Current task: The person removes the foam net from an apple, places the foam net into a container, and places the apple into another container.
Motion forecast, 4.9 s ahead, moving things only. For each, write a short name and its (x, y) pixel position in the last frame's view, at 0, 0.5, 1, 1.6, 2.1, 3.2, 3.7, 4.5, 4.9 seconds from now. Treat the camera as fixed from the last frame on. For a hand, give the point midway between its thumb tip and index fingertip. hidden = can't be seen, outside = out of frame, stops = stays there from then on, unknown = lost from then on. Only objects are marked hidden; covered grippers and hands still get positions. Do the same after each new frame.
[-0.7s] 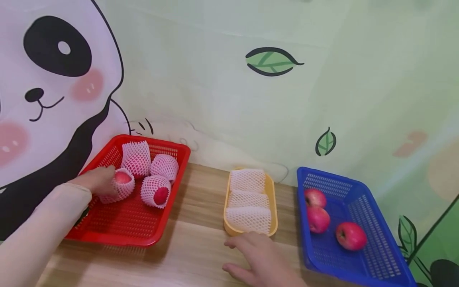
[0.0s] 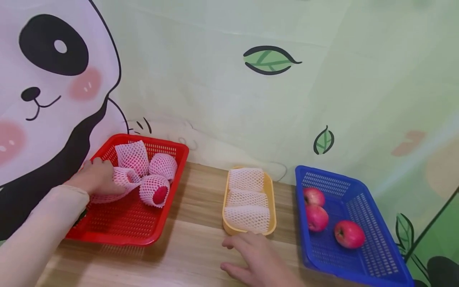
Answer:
red apple: (118, 183) (166, 196) (220, 254) (223, 264) (223, 263) (236, 246) (245, 248) (290, 235) (295, 244)
white foam net: (120, 185) (172, 198) (225, 256) (228, 267) (228, 265) (240, 248) (244, 250) (243, 232) (252, 185)
left hand: (127, 180) (171, 192) (218, 244) (222, 255) (222, 250) (234, 237) (230, 240) (216, 222) (233, 188)
right hand: (220, 246) (241, 247) (256, 250) (256, 252) (254, 253) (244, 243) (245, 245) (288, 229) (294, 236)

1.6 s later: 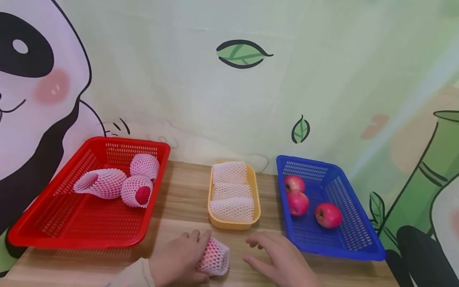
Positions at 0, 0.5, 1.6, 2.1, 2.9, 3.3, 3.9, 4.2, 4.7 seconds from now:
red apple: (209, 256) (208, 255) (217, 236) (226, 235) (271, 219) (277, 227) (275, 230) (276, 227) (290, 212)
white foam net: (214, 257) (213, 256) (222, 237) (226, 238) (225, 222) (234, 178) (235, 188) (232, 185) (232, 185)
left hand: (209, 248) (208, 244) (218, 229) (214, 232) (200, 217) (216, 182) (218, 194) (213, 203) (194, 224)
right hand: (240, 241) (239, 242) (228, 233) (229, 235) (269, 216) (276, 222) (272, 226) (275, 222) (289, 207)

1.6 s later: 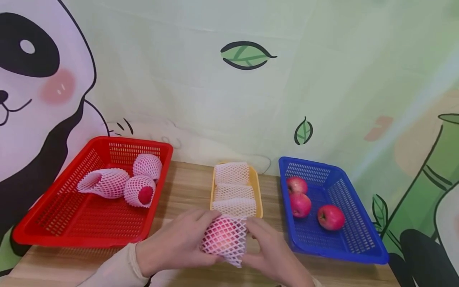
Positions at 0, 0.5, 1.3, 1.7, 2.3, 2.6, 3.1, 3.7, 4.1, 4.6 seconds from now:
red apple: (221, 237) (230, 237) (273, 222) (279, 230) (277, 233) (278, 230) (293, 214) (328, 229) (328, 233) (322, 229)
white foam net: (225, 238) (229, 240) (228, 224) (237, 179) (238, 189) (235, 186) stops
left hand: (221, 229) (217, 233) (203, 217) (219, 183) (220, 194) (215, 203) (197, 225) (200, 229) (197, 229) (194, 233)
right hand: (230, 234) (232, 236) (272, 218) (278, 224) (275, 228) (278, 224) (291, 209) (318, 221) (320, 227) (294, 216)

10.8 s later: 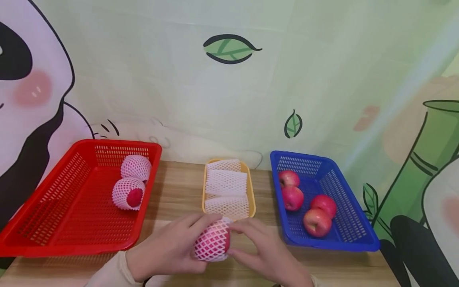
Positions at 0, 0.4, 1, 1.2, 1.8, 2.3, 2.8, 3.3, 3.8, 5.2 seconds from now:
red apple: (213, 240) (221, 245) (245, 236) (256, 235) (258, 241) (260, 239) (256, 236) (302, 208) (299, 221) (299, 227)
white foam net: (212, 241) (216, 248) (212, 235) (219, 210) (234, 207) (226, 204) stops
left hand: (214, 232) (220, 237) (199, 228) (203, 206) (220, 200) (215, 208) (202, 222) (200, 225) (195, 230) (179, 229)
right hand: (226, 231) (224, 236) (243, 232) (253, 230) (255, 234) (257, 233) (254, 230) (293, 205) (291, 220) (243, 228)

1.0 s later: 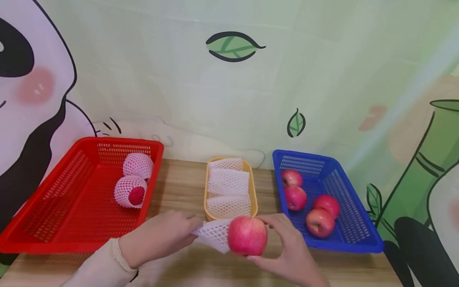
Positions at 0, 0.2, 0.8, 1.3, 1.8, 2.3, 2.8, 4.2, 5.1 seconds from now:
red apple: (247, 236) (258, 236) (260, 241) (262, 239) (258, 236) (305, 208) (301, 221) (302, 227) (302, 227)
white foam net: (214, 234) (222, 209) (236, 206) (228, 203) stops
left hand: (201, 227) (205, 205) (222, 200) (217, 207) (204, 221) (202, 224) (197, 230) (181, 228) (134, 204)
right hand: (246, 231) (256, 230) (258, 234) (259, 233) (257, 230) (296, 205) (294, 220) (245, 228) (204, 233)

